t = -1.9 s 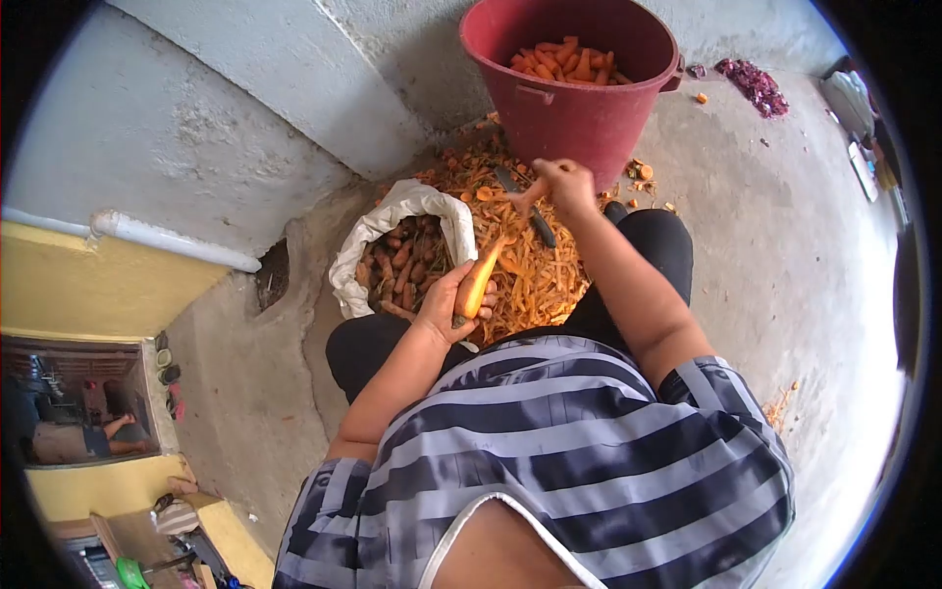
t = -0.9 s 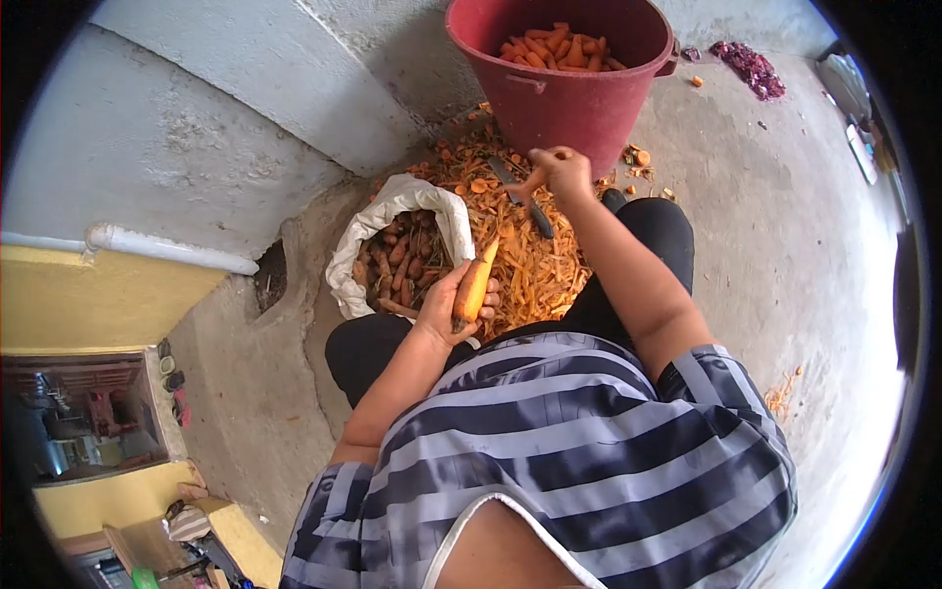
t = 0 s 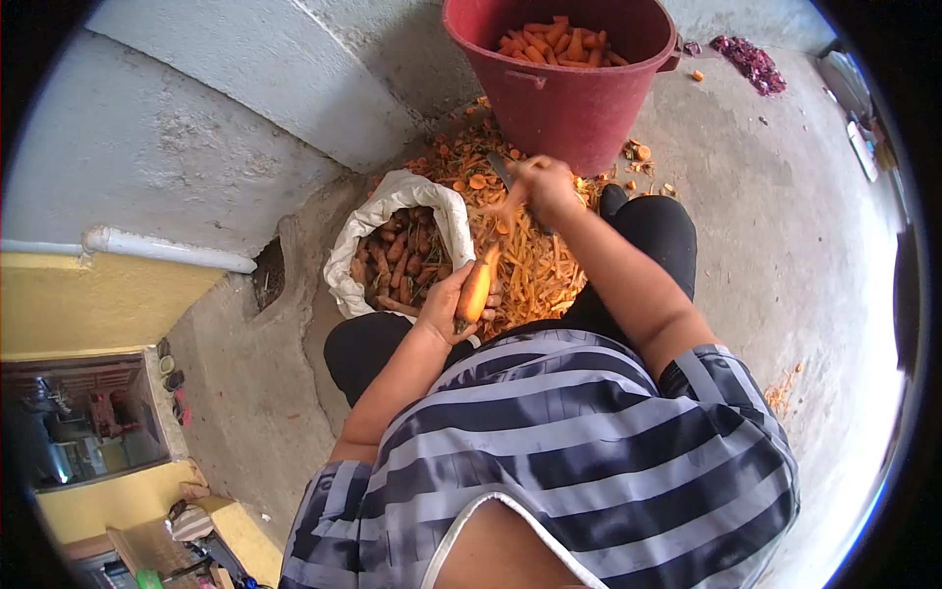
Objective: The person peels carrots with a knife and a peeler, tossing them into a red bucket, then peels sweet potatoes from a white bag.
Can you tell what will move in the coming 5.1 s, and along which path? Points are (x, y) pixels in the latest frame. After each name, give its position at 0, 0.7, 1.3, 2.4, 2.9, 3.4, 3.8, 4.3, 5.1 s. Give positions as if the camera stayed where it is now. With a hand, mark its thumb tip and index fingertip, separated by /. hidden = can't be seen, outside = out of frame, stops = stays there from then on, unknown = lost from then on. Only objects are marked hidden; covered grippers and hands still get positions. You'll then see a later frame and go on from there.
slender carrot: (475, 287) (474, 287) (475, 287) (480, 287) (480, 288) (483, 287) (477, 296) (475, 291) (464, 238)
orange Y-shaped peeler: (512, 202) (505, 221) (506, 221) (524, 191) (523, 192) (515, 202) (488, 251) (482, 262) (497, 173)
left hand: (471, 260)/(491, 266) (468, 256)/(488, 264) (471, 258)/(492, 263) (476, 259)/(497, 262) (475, 257)/(494, 264) (481, 260)/(499, 263) (475, 257)/(494, 262) (470, 261)/(487, 251) (476, 236)/(478, 234)
right hand: (513, 166)/(519, 171) (502, 179)/(511, 182) (506, 180)/(515, 187) (527, 154)/(533, 159) (525, 159)/(532, 163) (516, 165)/(523, 171) (478, 205)/(490, 209) (469, 221)/(476, 220) (522, 196)/(532, 193)

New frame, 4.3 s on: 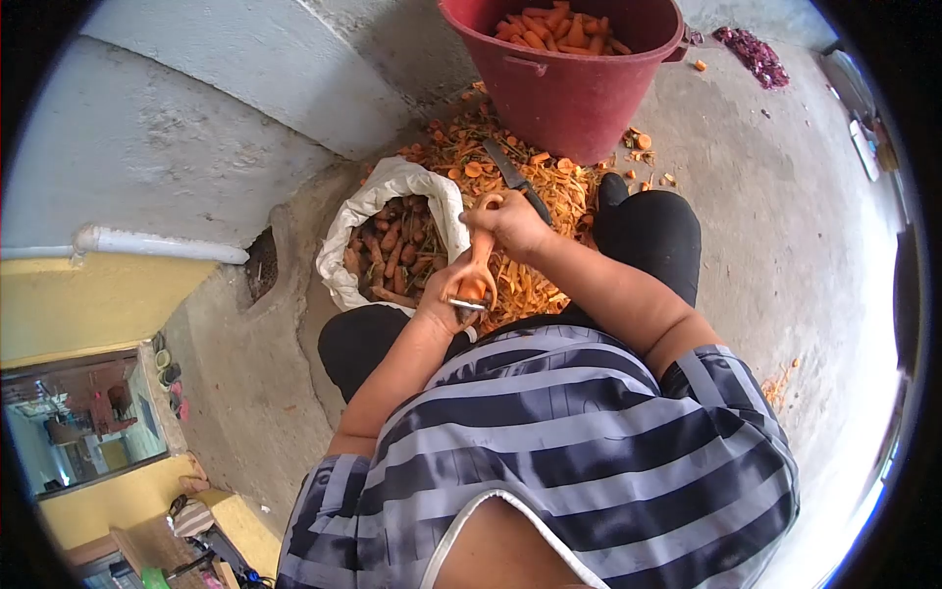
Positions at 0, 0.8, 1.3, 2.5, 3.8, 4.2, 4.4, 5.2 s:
slender carrot: (471, 290) (460, 232) (501, 198) (465, 248) (450, 270) (453, 270) (456, 271) (470, 264)
orange Y-shaped peeler: (478, 259) (494, 160) stops
large black-handled knife: (517, 180) (517, 180) (502, 159) (478, 214) (452, 243) (437, 245) stops
left hand: (465, 258)/(484, 248) (472, 229)/(474, 227) (515, 208)/(511, 202) (483, 261)/(474, 241) (440, 243)/(456, 239) (442, 242)/(459, 237) (445, 242)/(460, 235) (482, 278)/(473, 260)
right hand: (465, 217)/(472, 216) (519, 185)/(530, 182) (518, 191)/(534, 181) (477, 242)/(487, 222) (467, 307)/(489, 242) (459, 303)/(483, 242) (457, 301)/(486, 254) (458, 270)/(483, 263)

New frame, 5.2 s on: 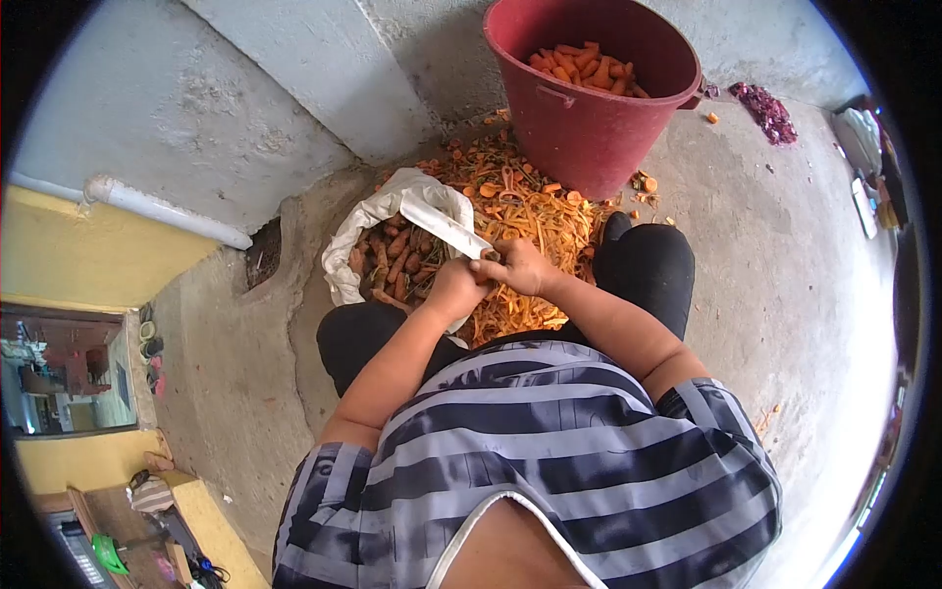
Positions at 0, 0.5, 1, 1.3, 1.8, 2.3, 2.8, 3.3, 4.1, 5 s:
slender carrot: (483, 267) (470, 201) hidden hidden hidden hidden hidden hidden hidden hidden
large black-handled knife: (464, 240) (531, 248) (517, 222) (503, 228) stops
white sack of unpeeled carrots: (396, 253) (396, 253) (396, 253) (396, 253) (411, 255) (402, 223) (400, 230) (409, 234) (402, 250) (402, 250)
left hand: (492, 281)/(486, 263) (479, 190)/(480, 193) (406, 189)/(406, 195) (409, 259)/(395, 261) (353, 243)/(337, 248) (399, 193)/(403, 204) (402, 237)/(401, 227) (382, 202)/(374, 210) (419, 234)/(421, 247) (424, 237)/(413, 227)
right hand: (475, 266)/(495, 267) (515, 239)/(526, 255) (507, 233)/(529, 232) (499, 199)/(515, 191) (454, 207)/(462, 189) (460, 199)/(465, 176) (424, 182)/(421, 182) (407, 166)/(409, 167) (530, 176)/(538, 177) (504, 188)/(515, 188)

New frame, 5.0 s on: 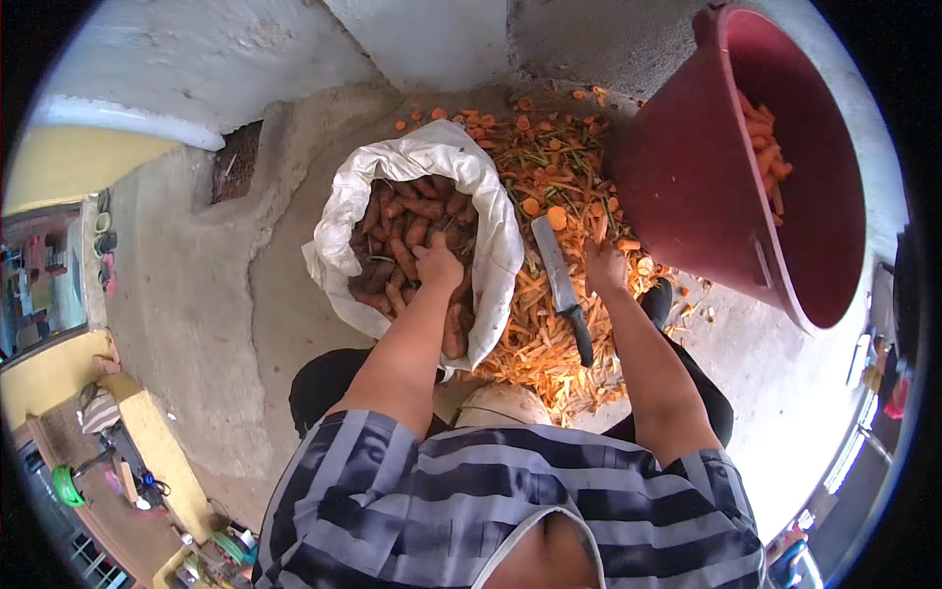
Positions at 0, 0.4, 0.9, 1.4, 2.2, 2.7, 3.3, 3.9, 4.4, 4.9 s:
thick carrot: hidden (492, 286) (528, 443) (521, 458) (523, 430) (528, 447) (527, 450) (530, 440) (524, 437) (523, 430)
orange Y-shaped peeler: (599, 233) (606, 297) (563, 481) (661, 349) (655, 368) (649, 342) (637, 343) (603, 371) (553, 454) (627, 375)
left hand: (452, 260)/(440, 235) (479, 287)/(494, 253) (523, 417)/(553, 424) (520, 438)/(546, 440) (527, 407)/(549, 413) (533, 427)/(552, 431) (535, 428)/(551, 434) (536, 416)/(551, 421) (530, 399)/(554, 411) (531, 402)/(552, 411)
right hand: (586, 246)/(596, 245) (604, 286)/(604, 289) (577, 466)/(591, 448) (681, 328)/(683, 336) (681, 343)/(681, 349) (660, 321)/(664, 325) (655, 321)/(657, 324) (622, 342)/(624, 338) (578, 421)/(583, 411) (659, 348)/(662, 345)

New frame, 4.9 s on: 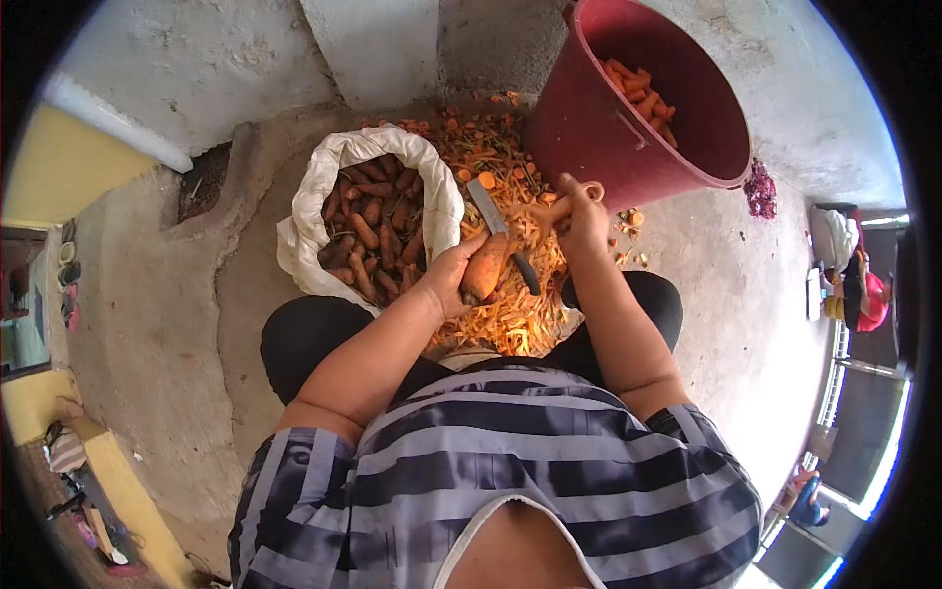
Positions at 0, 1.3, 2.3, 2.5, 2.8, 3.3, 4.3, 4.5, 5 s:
orange Y-shaped peeler: (553, 212) (563, 207) (543, 221) (520, 246) (515, 232) (516, 253) (564, 205) (538, 233) (552, 204)
right hand: (566, 178)/(572, 186) (571, 182)/(577, 192) (548, 191)/(553, 197) (521, 205)/(530, 209) (526, 185)/(528, 194) (518, 207)/(523, 209) (572, 178)/(577, 187) (548, 190)/(554, 200) (558, 176)/(564, 183)

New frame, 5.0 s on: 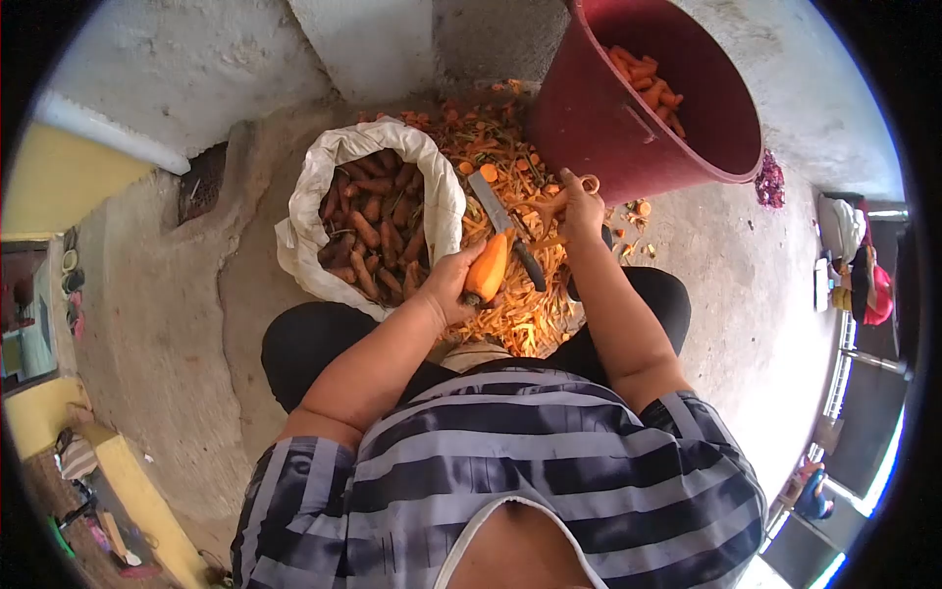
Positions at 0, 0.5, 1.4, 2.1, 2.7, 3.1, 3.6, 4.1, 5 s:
thick carrot: (487, 269) (485, 261) (487, 248) (530, 313) (498, 317) (504, 318) (497, 314) (533, 320) (531, 319)
orange Y-shaped peeler: (556, 202) (516, 199) (490, 208) stops
large black-handled knife: (505, 228) (505, 228) (559, 214) (614, 331) (613, 318) (588, 356) (573, 340) (630, 356) (585, 348)
left hand: (483, 239)/(502, 252) (476, 229)/(497, 241) (500, 265)/(496, 233) (534, 329)/(543, 299) (511, 286)/(507, 282) (508, 282)/(522, 290) (498, 273)/(518, 281) (546, 342)/(539, 302) (542, 343)/(540, 311)
right hand: (562, 172)/(568, 180) (525, 164)/(526, 179) (548, 225)/(547, 228) (546, 328)/(555, 296) (544, 323)/(564, 290) (529, 351)/(563, 313) (521, 337)/(542, 310) (568, 356)/(546, 302) (536, 343)/(555, 295)

